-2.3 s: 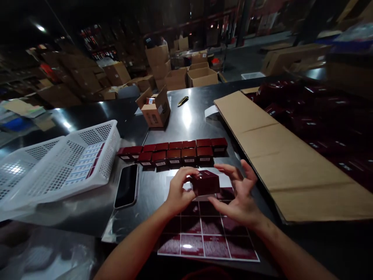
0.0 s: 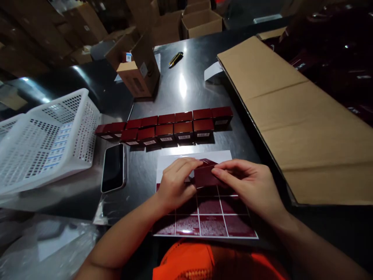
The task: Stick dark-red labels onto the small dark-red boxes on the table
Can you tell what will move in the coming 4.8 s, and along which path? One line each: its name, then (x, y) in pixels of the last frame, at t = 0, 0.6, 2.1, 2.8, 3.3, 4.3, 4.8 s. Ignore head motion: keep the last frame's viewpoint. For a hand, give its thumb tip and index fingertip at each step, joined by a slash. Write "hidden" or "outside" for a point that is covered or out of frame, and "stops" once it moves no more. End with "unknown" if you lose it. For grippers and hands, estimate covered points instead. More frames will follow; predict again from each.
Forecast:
small dark-red box: (204, 171) (196, 161) (203, 169) (204, 163) (212, 170) (206, 177) (206, 177)
dark-red label: (206, 177) (224, 172) (226, 166) (242, 149) (224, 143) (207, 181) (207, 181)
left hand: (198, 177)/(204, 165) (201, 174)/(194, 155) (201, 172)/(202, 159) (203, 175)/(193, 153) (210, 185)/(198, 162) (207, 178)/(209, 168) (206, 177)/(208, 167)
right hand: (213, 170)/(214, 170) (228, 179)/(225, 161) (230, 166)/(235, 149) (258, 150)/(271, 137) (220, 182)/(288, 141) (219, 177)/(235, 155) (217, 178)/(235, 157)

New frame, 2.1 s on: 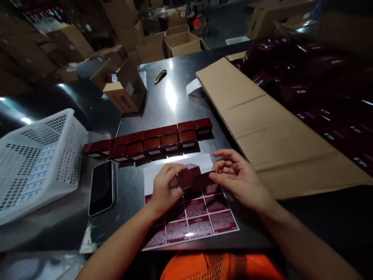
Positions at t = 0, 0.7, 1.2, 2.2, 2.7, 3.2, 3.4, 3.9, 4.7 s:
small dark-red box: (189, 178) (189, 172) (194, 179) (192, 185) (193, 185) (193, 186) (192, 186) (186, 182) (206, 138)
dark-red label: (206, 173) (218, 157) (201, 153) (192, 189) (193, 189) (193, 189) (193, 189) (186, 179) hidden
left hand: (188, 181)/(187, 168) (188, 184)/(179, 163) (196, 193)/(184, 172) (193, 186)/(193, 176) (192, 186)/(193, 176) (192, 186)/(193, 176) (191, 186)/(193, 175) (199, 196)/(188, 173) (199, 196)/(197, 182)
right hand: (209, 173)/(213, 157) (228, 158)/(239, 144) (202, 189)/(246, 149) (200, 185)/(215, 162) (199, 186)/(215, 164) (198, 184)/(215, 165) (197, 185)/(215, 167) (200, 195)/(200, 157) (210, 141)/(210, 129)

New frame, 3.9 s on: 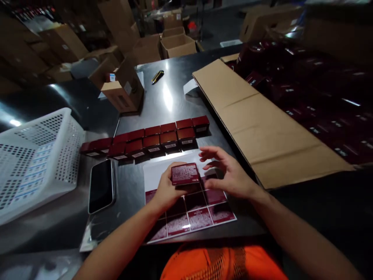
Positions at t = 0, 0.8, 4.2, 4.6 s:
small dark-red box: (185, 177) (204, 135) stops
sheet of dark-red labels: (186, 198) (182, 199) (187, 186) (189, 189)
left hand: (198, 188)/(188, 168) (198, 190)/(196, 177) unknown
right hand: (200, 186)/(199, 151) (207, 138)/(207, 126) (165, 188)/(170, 176) (165, 189)/(172, 179)

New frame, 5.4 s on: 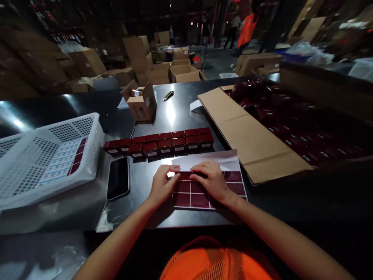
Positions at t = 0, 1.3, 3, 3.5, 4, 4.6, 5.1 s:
small dark-red box: hidden hidden hidden hidden hidden (245, 104) (196, 165)
dark-red label: (182, 176) (187, 180) (182, 183) (179, 183) (270, 78) (264, 64) (187, 125)
sheet of dark-red labels: (207, 181) (206, 184) (206, 183) (199, 184) (203, 179) (207, 172) (202, 178)
right hand: (190, 175)/(190, 170) (188, 179)/(185, 177) (185, 182)/(182, 177) (184, 181)/(180, 179) (263, 121)/(257, 97) (240, 115)/(275, 66) (202, 176)/(211, 128)

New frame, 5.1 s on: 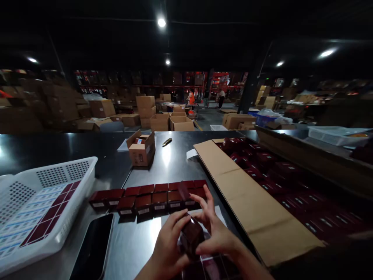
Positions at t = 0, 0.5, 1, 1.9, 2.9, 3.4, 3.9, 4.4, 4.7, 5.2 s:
small dark-red box: (192, 236) (183, 218) (182, 216) (188, 225) (181, 225) (185, 226) (181, 227) (185, 224) stops
dark-red label: (184, 192) (192, 196) (197, 180) (189, 203) (202, 207) (186, 199) (190, 198) (206, 194) (212, 197) (209, 202)
left hand: (192, 246)/(188, 216) (185, 236)/(174, 205) (183, 226)/(177, 207) (188, 236)/(185, 212) (185, 233)/(176, 209) (186, 235)/(172, 203) (189, 235)/(176, 217) (186, 234)/(180, 210) (187, 235)/(183, 214) (186, 235)/(182, 213)
right hand: (199, 256)/(205, 186) (191, 227)/(218, 192) (193, 229)/(221, 191) (194, 235)/(205, 204) (206, 208)/(218, 186) (193, 226)/(205, 194) (200, 218)/(207, 193) (217, 202)/(226, 192) (225, 212)/(230, 205) (220, 206)/(221, 205)

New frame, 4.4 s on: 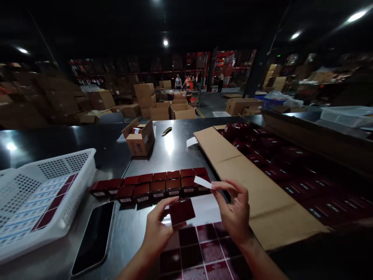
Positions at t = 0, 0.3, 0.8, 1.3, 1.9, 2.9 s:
small dark-red box: (182, 212) (183, 213) (183, 214) (182, 209) (185, 213) (186, 218)
dark-red label: (203, 183) (209, 186) (206, 191) (192, 211) (187, 218) (187, 221)
left hand: (183, 220)/(177, 198) (184, 222)/(180, 202) (184, 221)/(179, 201) (186, 222)/(181, 202) (186, 223)/(184, 205) (186, 222)/(184, 207)
right hand: (215, 190)/(225, 180) (223, 200)/(227, 194) (218, 195)/(218, 193) (199, 206)/(203, 210) (192, 211)/(197, 217) (191, 211)/(198, 218)

